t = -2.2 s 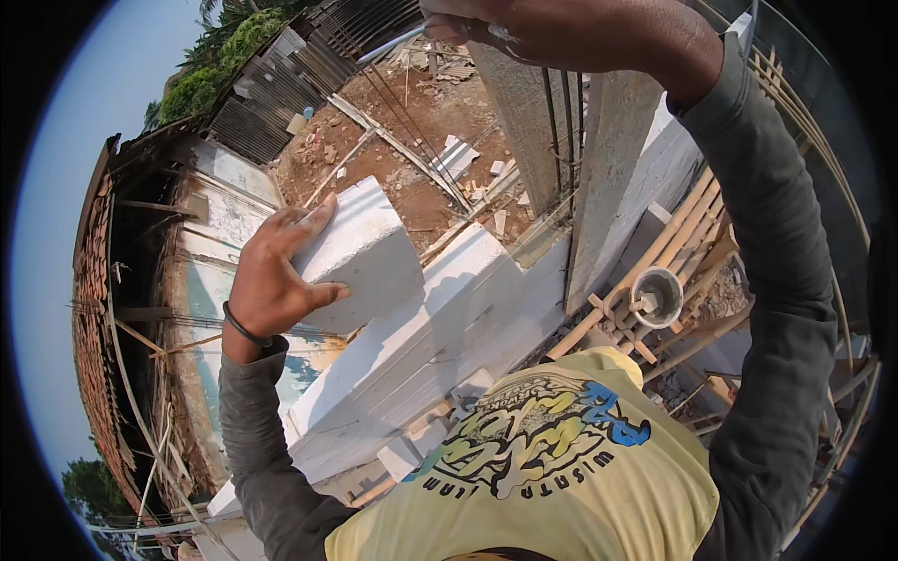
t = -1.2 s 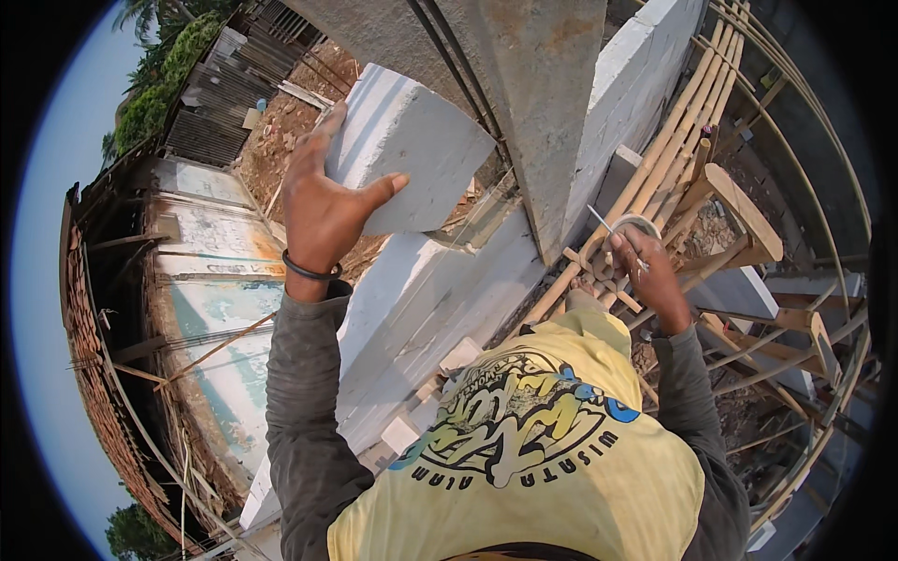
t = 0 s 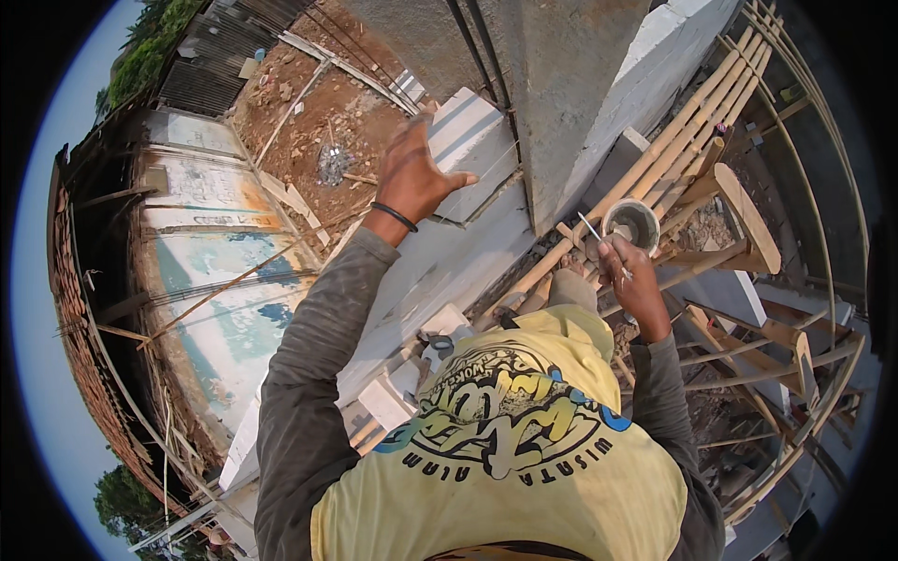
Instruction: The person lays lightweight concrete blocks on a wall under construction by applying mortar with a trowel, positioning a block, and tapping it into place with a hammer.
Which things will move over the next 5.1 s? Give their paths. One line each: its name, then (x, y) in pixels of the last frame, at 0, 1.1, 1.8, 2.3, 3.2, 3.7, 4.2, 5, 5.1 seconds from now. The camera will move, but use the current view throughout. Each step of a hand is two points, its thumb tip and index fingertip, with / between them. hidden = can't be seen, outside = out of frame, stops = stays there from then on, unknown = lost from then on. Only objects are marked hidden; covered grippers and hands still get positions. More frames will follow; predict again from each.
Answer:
small white concrete block: (470, 151) (473, 174) (472, 176) (456, 158) (456, 158) (480, 148) (475, 152) (325, 201) (418, 252)
long metal nail: (591, 229) (585, 224) (575, 238) (559, 235) (360, 271) stops
right hand: (604, 241)/(603, 259) (597, 241)/(595, 254) (586, 255)/(586, 266) (572, 252)/(575, 253) (390, 242)/(372, 230) (604, 241)/(602, 230) (616, 237)/(613, 228) (603, 256)/(602, 249) (603, 264)/(603, 263)

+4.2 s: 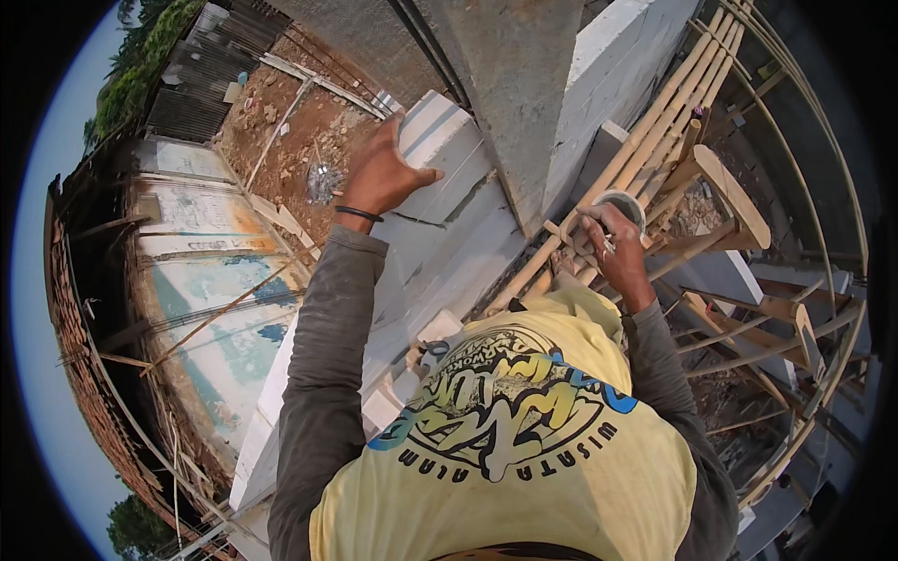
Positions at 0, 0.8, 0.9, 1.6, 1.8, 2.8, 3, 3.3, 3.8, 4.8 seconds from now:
small white concrete block: (442, 154) (295, 201) (381, 242) (488, 295) (485, 295) (463, 313) (456, 313) (459, 316) (469, 322) (458, 336)
wooden-handled mortar trowel: (612, 227) (612, 227) (612, 227) (606, 230) (622, 225) (502, 196) (488, 212) (480, 230) (523, 235) (448, 210)
left hand: (437, 176)/(398, 117) (278, 297)/(162, 190) (379, 327)/(247, 213) (484, 321)/(468, 284) (481, 321)/(464, 285) (465, 340)/(434, 305) (460, 338)/(430, 303) (462, 339)/(433, 303) (468, 347)/(442, 311) (472, 362)/(432, 328)
right hand: (585, 221)/(582, 213) (580, 243)/(579, 238) (585, 254)/(585, 252) (593, 231)/(597, 238) (603, 247)/(604, 246) (505, 218)/(522, 235) (493, 230)/(508, 250) (487, 247)/(498, 264) (540, 268)/(546, 274) (478, 267)/(466, 257)

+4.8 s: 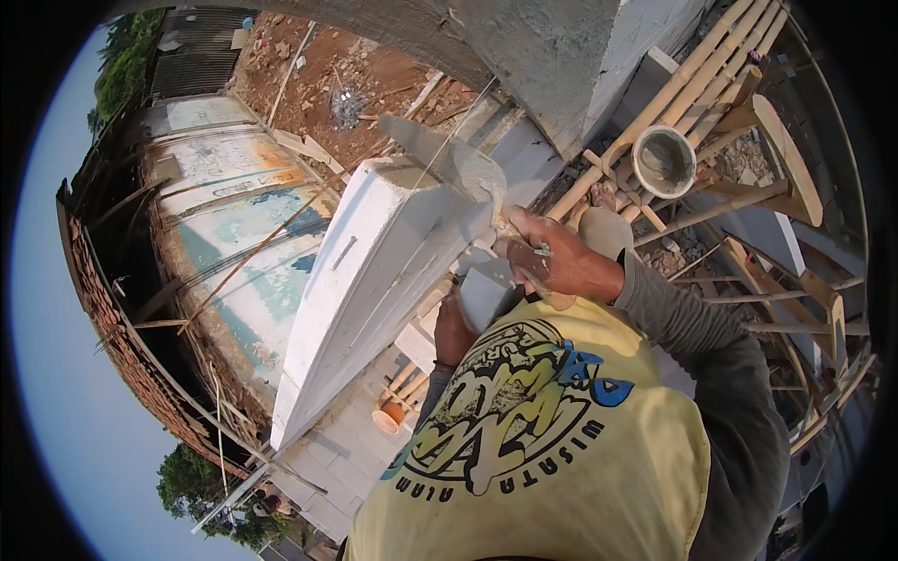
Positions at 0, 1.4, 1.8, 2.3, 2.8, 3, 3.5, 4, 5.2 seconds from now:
wooden-handled mortar trowel: (463, 168) (479, 199) (488, 183) (444, 205) (504, 146) (505, 128) (519, 131) (521, 139) (491, 169)
left hand: (499, 324)/(457, 286) (488, 320)/(462, 284) (483, 309)/(466, 282) (487, 313)/(469, 283) (487, 315)/(457, 281) (488, 318)/(455, 282) (475, 326)/(452, 288) (477, 312)/(460, 275) (491, 308)/(478, 274)
right hand: (501, 244)/(488, 225) (492, 252)/(506, 247) (499, 238)/(511, 229) (484, 273)/(498, 259) (512, 200)/(527, 197) (524, 173)/(541, 171) (585, 181)/(592, 165) (560, 194)/(571, 180) (500, 216)/(519, 230)

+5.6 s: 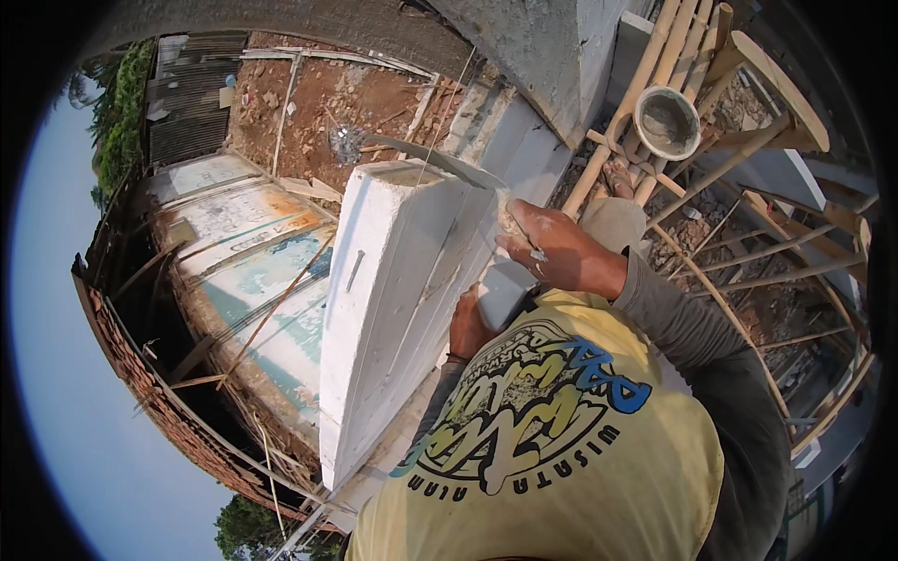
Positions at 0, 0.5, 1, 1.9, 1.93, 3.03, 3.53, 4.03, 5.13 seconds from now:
small white concrete block: (504, 292) (506, 285) (515, 288) (562, 203) (567, 194) (635, 159) (633, 158) (634, 161) (548, 233)
wooden-handled mortar trowel: (452, 165) (467, 175) (496, 149) (673, 137) (671, 132) (678, 131) (661, 144) (658, 126) (532, 180)
left hand: (521, 318)/(497, 284) (516, 313)/(501, 284) (517, 311)/(503, 280) (560, 230)/(540, 191) (565, 220)/(544, 184) (624, 162)/(628, 136) (625, 164)/(634, 140) (628, 170)/(626, 141) (548, 250)/(525, 211)
right hand: (506, 242)/(518, 222) (517, 236)/(522, 218) (539, 200)/(545, 192) (670, 166)/(675, 170) (671, 159)/(675, 163) (675, 151)/(675, 153) (659, 154)/(664, 158) (673, 153)/(667, 156) (584, 224)/(576, 187)

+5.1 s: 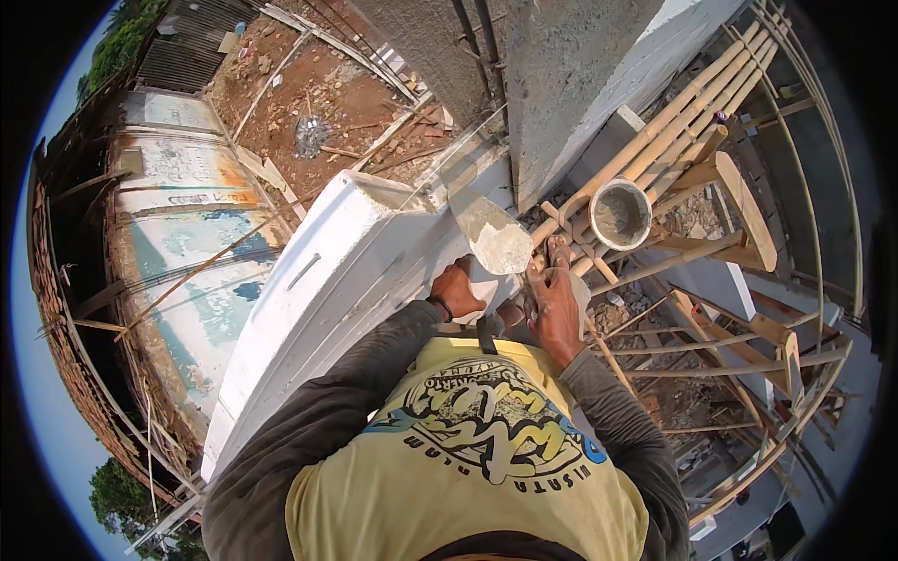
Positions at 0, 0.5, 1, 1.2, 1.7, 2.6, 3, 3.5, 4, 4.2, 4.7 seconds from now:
small white concrete block: (487, 288) (481, 289) (548, 263) (576, 253) (587, 246) (526, 261) (502, 267) (518, 274) (522, 272) (531, 265) (583, 246)
wooden-handled mortar trowel: (494, 236) (492, 239) (629, 225) (621, 213) (606, 232) (567, 234) (406, 230) (408, 206) (469, 267) (595, 233) (616, 216)
left hand: (482, 302)/(471, 260) (475, 312)/(460, 265) (536, 276)/(539, 237) (565, 257)/(572, 227) (581, 247)/(587, 226) (529, 271)/(521, 237) (495, 289)/(490, 246) (498, 301)/(494, 258) (512, 293)/(506, 251) (522, 281)/(520, 241) (577, 244)/(582, 222)
right hand: (528, 289)/(533, 254) (526, 299)/(529, 262) (622, 243)/(624, 246) (618, 233)/(618, 234) (608, 249)/(608, 254) (594, 284)/(582, 273) (462, 299)/(461, 265) (467, 266)/(467, 233) (511, 324)/(512, 296) (595, 288)/(600, 277) (621, 239)/(621, 236)

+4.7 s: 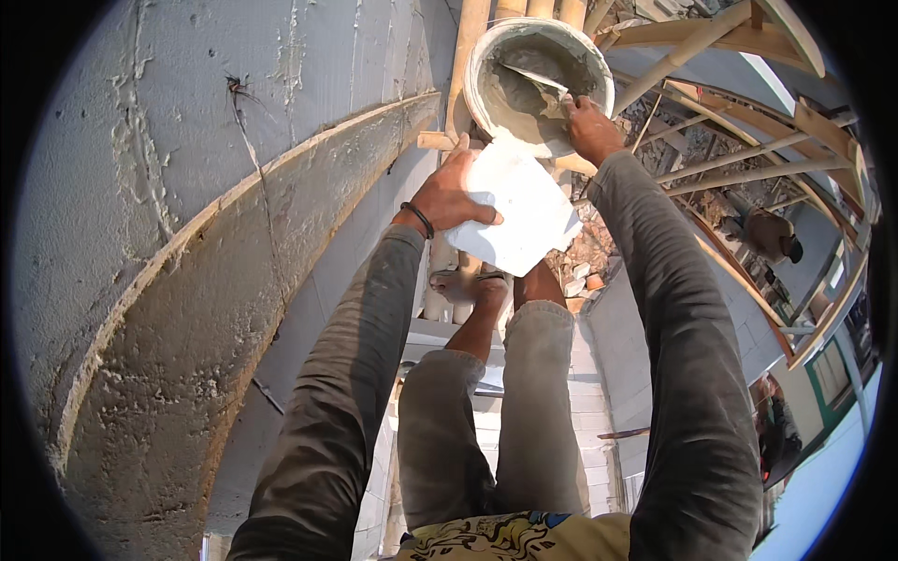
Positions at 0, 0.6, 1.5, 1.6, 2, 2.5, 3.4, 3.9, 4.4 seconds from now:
small white concrete block: (512, 208) (521, 192) (402, 419) (401, 431) (381, 505) (437, 397) (525, 195) (431, 396) (379, 509)
wooden-handled mortar trowel: (540, 84) (534, 114) (269, 549) outside outside (595, 144) (535, 115) (387, 416) (255, 521)
left hand: (495, 220)/(483, 155) (513, 205)/(502, 140) (409, 449)/(362, 409) (409, 459)/(361, 420) (404, 519)/(334, 488) (435, 422)/(388, 365) (514, 209)/(493, 150) (428, 425)/(371, 364) (403, 523)/(338, 495)
right hand: (576, 120)/(573, 110) (572, 149)/(565, 154) outside outside outside (617, 220)/(626, 202) (571, 147)/(568, 155) (536, 494)/(503, 436) (379, 539)/(314, 555)

